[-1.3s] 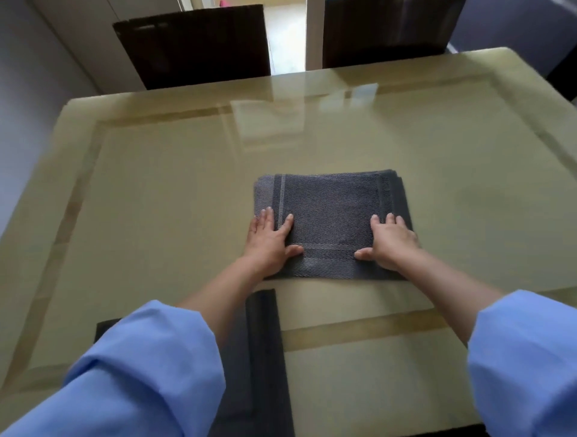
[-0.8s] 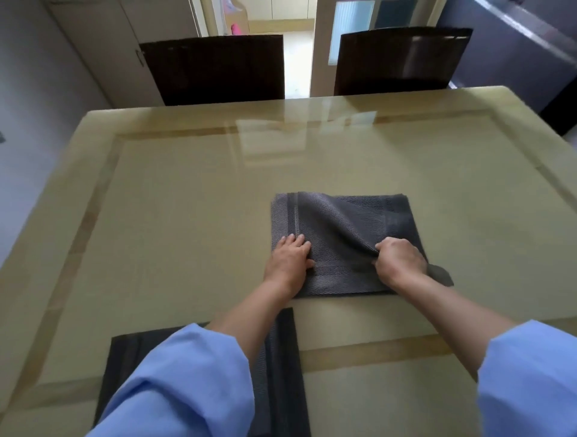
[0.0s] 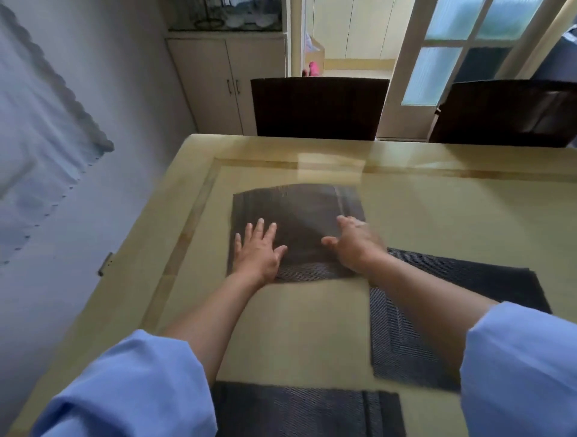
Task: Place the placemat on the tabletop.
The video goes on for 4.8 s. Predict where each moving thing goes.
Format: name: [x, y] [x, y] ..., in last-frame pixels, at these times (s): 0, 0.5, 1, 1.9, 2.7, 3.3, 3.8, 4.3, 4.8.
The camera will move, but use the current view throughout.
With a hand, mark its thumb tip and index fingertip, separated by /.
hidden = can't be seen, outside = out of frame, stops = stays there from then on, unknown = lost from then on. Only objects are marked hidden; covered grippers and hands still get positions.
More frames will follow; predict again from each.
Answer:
gray woven placemat: [298, 231] [300, 199] [307, 169] stops
gray woven placemat: [460, 306] [460, 306] [460, 306] [460, 306] [442, 307] [569, 370] [526, 399] [507, 410] outside
left hand: [283, 242]/[271, 218] [280, 213]/[273, 194] [288, 186]/[283, 176] [448, 355]/[434, 308] [459, 343]/[457, 330] outside outside outside [473, 368]/[446, 320]
right hand: [324, 235]/[336, 224] [324, 225]/[331, 217] [332, 195]/[336, 193] [474, 342]/[465, 298] [562, 366]/[538, 354] outside outside outside [575, 388]/[548, 349]

